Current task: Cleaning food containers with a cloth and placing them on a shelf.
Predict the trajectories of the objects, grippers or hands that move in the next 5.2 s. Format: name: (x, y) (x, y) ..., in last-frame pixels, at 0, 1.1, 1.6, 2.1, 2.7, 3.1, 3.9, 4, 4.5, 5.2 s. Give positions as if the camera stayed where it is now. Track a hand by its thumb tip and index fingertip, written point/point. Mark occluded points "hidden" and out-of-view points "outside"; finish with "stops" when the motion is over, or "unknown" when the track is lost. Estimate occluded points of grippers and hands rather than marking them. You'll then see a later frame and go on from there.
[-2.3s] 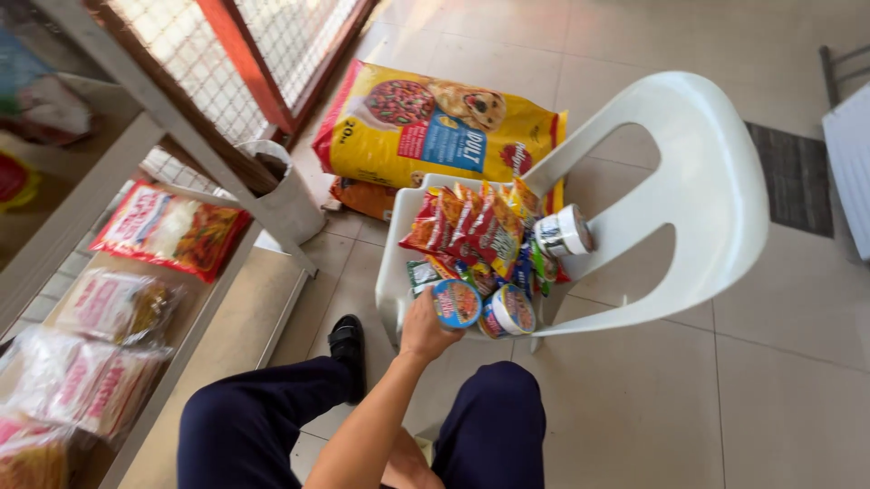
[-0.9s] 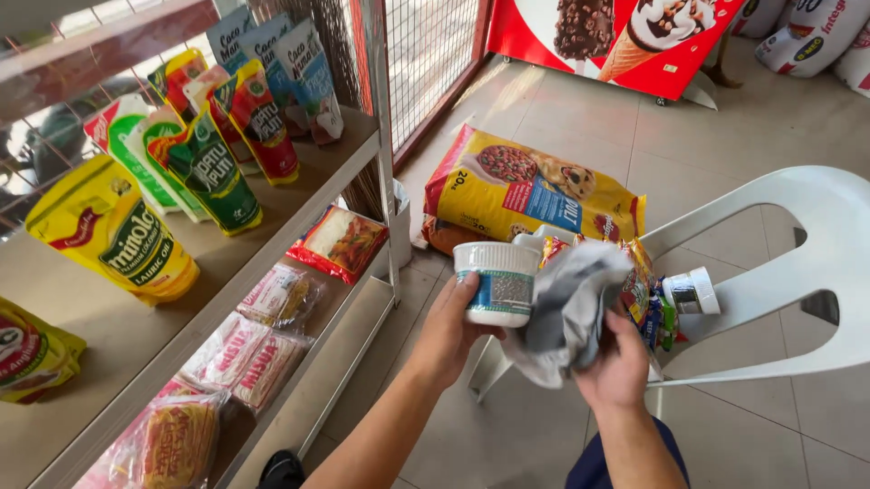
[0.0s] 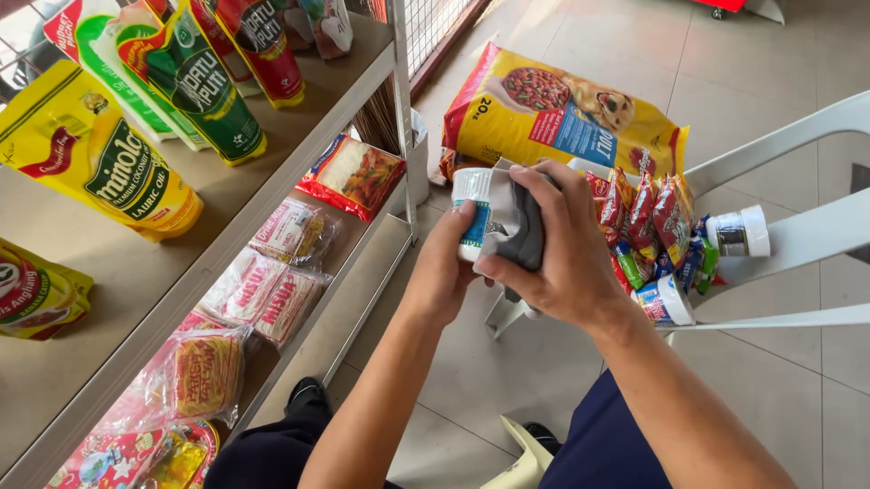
white and blue instant noodle cup: (478, 215) (493, 246) (486, 237) (489, 230) (484, 231) (488, 232) (495, 218) (497, 230) (505, 240) (494, 224)
gray cleaning cloth: (518, 227) (530, 238) (520, 235) (534, 236) (523, 252) (543, 243) (532, 232) (552, 243) (564, 246) (536, 233)
left hand: (463, 203)/(496, 207) (466, 216)/(509, 213) (474, 215)/(496, 209) (457, 203)/(488, 195) (470, 214)/(489, 202) (477, 218)/(477, 194) (495, 218)/(485, 192) (496, 222)/(487, 193) (499, 237)/(502, 216) (486, 231)/(485, 201)
right hand: (487, 253)/(526, 171) (495, 271)/(522, 197) (493, 251)/(520, 182) (497, 252)/(536, 173) (495, 256)/(519, 182) (503, 243)/(538, 178) (495, 273)/(549, 173) (508, 256)/(546, 182) (523, 245)/(550, 192) (497, 255)/(551, 178)

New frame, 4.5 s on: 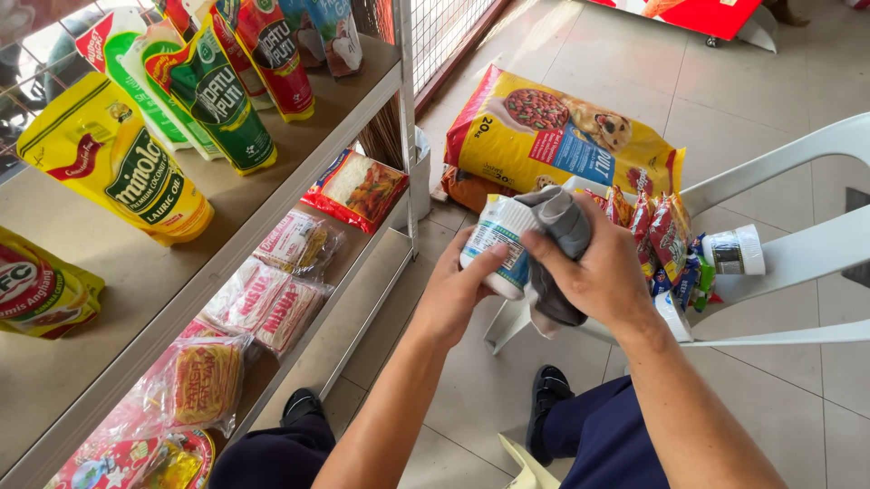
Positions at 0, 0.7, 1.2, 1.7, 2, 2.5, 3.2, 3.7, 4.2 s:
white and blue instant noodle cup: (502, 246) (491, 231) (495, 239) (496, 251) (489, 245) (485, 246) (502, 244) (500, 245) (486, 244)
gray cleaning cloth: (557, 250) (531, 236) (538, 248) (552, 251) (519, 246) (522, 242) (553, 239) (544, 231) (526, 244)
left hand: (496, 242)/(498, 223) (483, 237)/(482, 210) (471, 230)/(477, 206) (490, 238)/(501, 224) (485, 233)/(494, 220) (480, 234)/(479, 206) (483, 230)/(493, 212) (476, 227)/(495, 215) (460, 223)/(487, 212)
right hand: (518, 250)/(543, 199) (494, 257)/(544, 184) (495, 259)/(531, 195) (510, 255)/(534, 203) (485, 286)/(528, 195) (489, 293)/(525, 193) (513, 254)/(550, 190) (513, 268)/(542, 190) (511, 306)/(535, 189)

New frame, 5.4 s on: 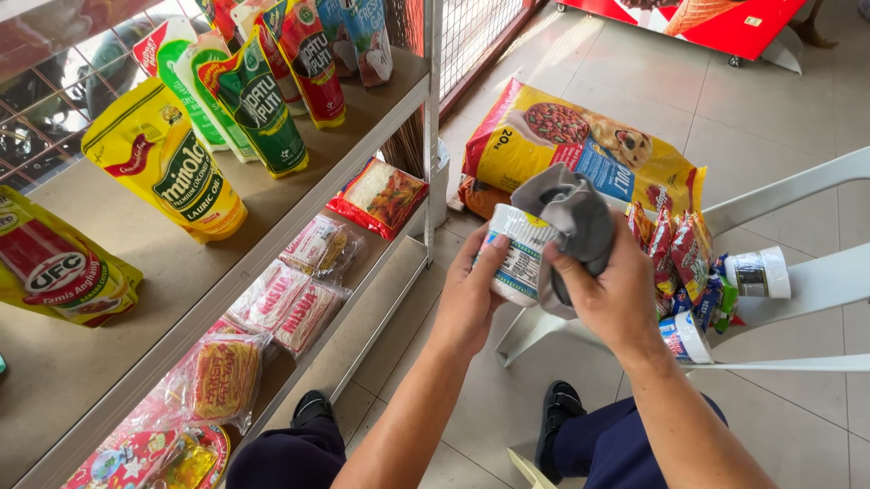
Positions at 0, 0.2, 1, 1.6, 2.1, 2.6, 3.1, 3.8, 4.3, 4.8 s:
white and blue instant noodle cup: (518, 255) (506, 251) (514, 252) (489, 248) (484, 249) (495, 245) (510, 247) (498, 235) (506, 248) (514, 249)
gray cleaning cloth: (571, 228) (547, 242) (569, 214) (524, 236) (533, 244) (552, 239) (574, 230) (544, 233) (562, 238) (574, 227)
left hand: (498, 239)/(507, 220) (497, 238)/(507, 221) (495, 236)/(507, 219) (482, 234)/(490, 222) (485, 238)/(479, 219) (500, 242)/(487, 217) (508, 241)/(501, 216) (477, 225)/(490, 199) (489, 232)/(505, 209) (506, 244)/(497, 211)
right hand: (538, 259)/(572, 212) (528, 270)/(572, 200) (545, 240)/(578, 206) (510, 283)/(547, 199) (510, 295)/(544, 207) (524, 282)/(563, 212) (539, 264)/(572, 215) (517, 282)/(568, 201) (526, 281)/(566, 217) (539, 267)/(580, 215)

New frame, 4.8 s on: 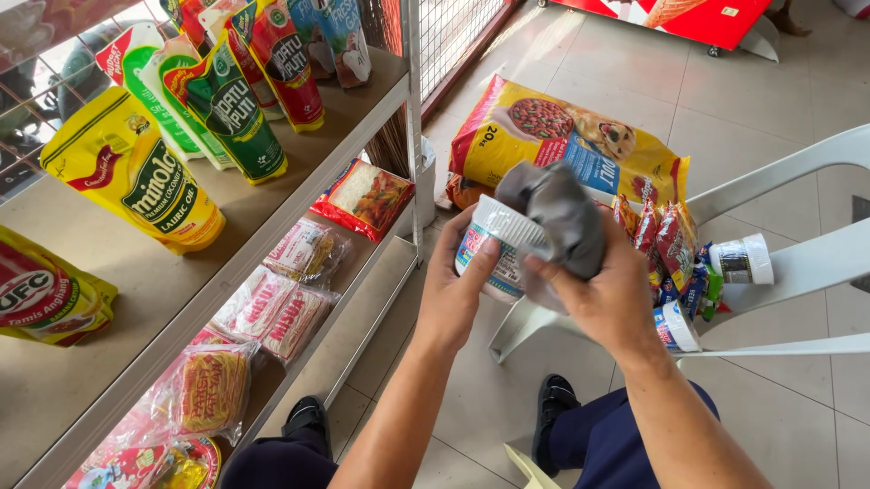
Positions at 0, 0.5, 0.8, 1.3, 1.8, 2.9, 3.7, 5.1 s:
white and blue instant noodle cup: (499, 249) (511, 247) (490, 254) (504, 253) (502, 255) (479, 245) (495, 252) (495, 265)
gray cleaning cloth: (557, 224) (580, 212) (544, 233) (569, 216) (562, 216) (523, 233) (542, 233) (541, 238)
left hand: (490, 244)/(481, 210) (485, 241)/(487, 210) (475, 235)/(492, 222) (505, 252)/(491, 214) (485, 239)/(489, 219) (484, 237)/(469, 214) (497, 246)/(499, 220) (487, 243)/(501, 226)
right hand: (524, 266)/(563, 212) (542, 250)/(574, 206) (512, 283)/(548, 219) (536, 249)/(564, 216) (538, 248)/(575, 207) (499, 292)/(542, 205) (516, 276)/(551, 217) (526, 291)/(549, 218)

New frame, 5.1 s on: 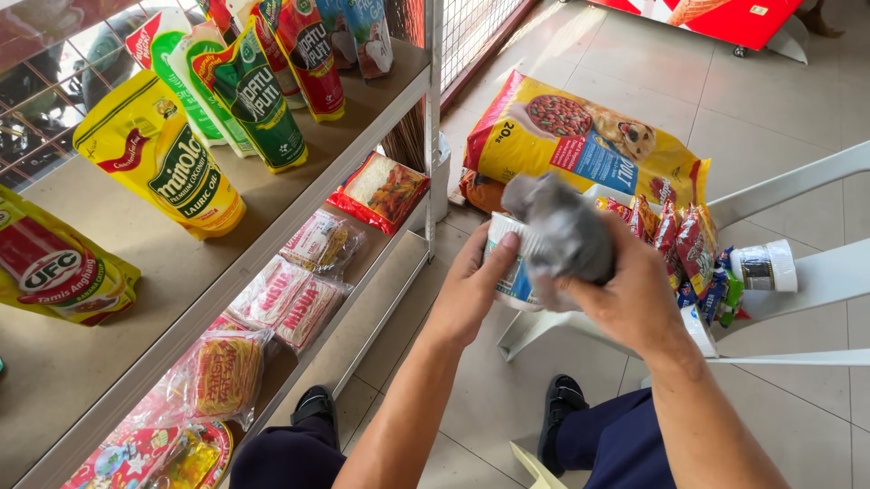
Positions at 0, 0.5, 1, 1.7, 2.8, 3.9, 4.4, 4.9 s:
gray cleaning cloth: (561, 235) (553, 237) (548, 242) (575, 231) (545, 279) (560, 244) (573, 242) (576, 271)
left hand: (505, 238)/(519, 222) (521, 248)/(506, 212) (511, 240)/(520, 224) (533, 256)/(516, 214) (548, 306)/(523, 222) (544, 300)/(502, 207) (546, 300)/(504, 197) (531, 293)/(483, 193)
right hand: (544, 289)/(571, 215) (547, 268)/(582, 209) (537, 289)/(580, 215) (564, 255)/(594, 214) (525, 313)/(535, 236) (540, 276)/(544, 247) (550, 271)/(556, 238) (545, 293)/(547, 249)

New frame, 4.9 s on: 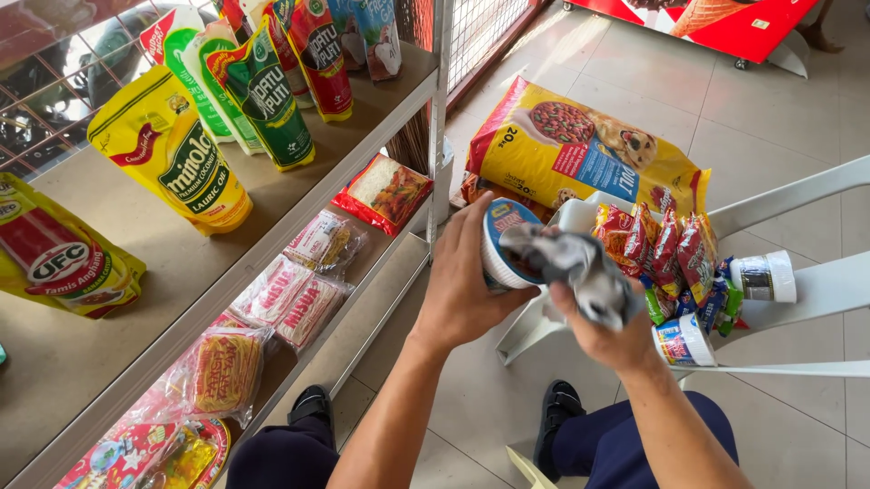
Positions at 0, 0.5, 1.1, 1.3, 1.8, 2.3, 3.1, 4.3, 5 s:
white and blue instant noodle cup: (510, 246) (511, 266) (557, 286) (556, 281) (537, 279) (517, 301) (531, 279) (521, 256) (502, 240)
gray cleaning cloth: (578, 272) (533, 261) (585, 214) (591, 207) (574, 244) (531, 281) (569, 235) (580, 259) (523, 297)
left hand: (533, 294)/(486, 193) (541, 306)/(510, 212) (562, 326)/(546, 221) (566, 327)/(549, 223) (561, 332)/(530, 205) (541, 360)/(542, 234) (551, 330)/(492, 199) (539, 273)/(508, 215) (491, 231)/(486, 218)
right hand: (546, 293)/(549, 250) (510, 332)/(533, 214) (569, 232)/(566, 225) (578, 223)/(571, 229) (562, 271)/(568, 216) (513, 339)/(519, 235) (541, 258)/(556, 221) (551, 294)/(555, 247) (516, 310)/(548, 252)

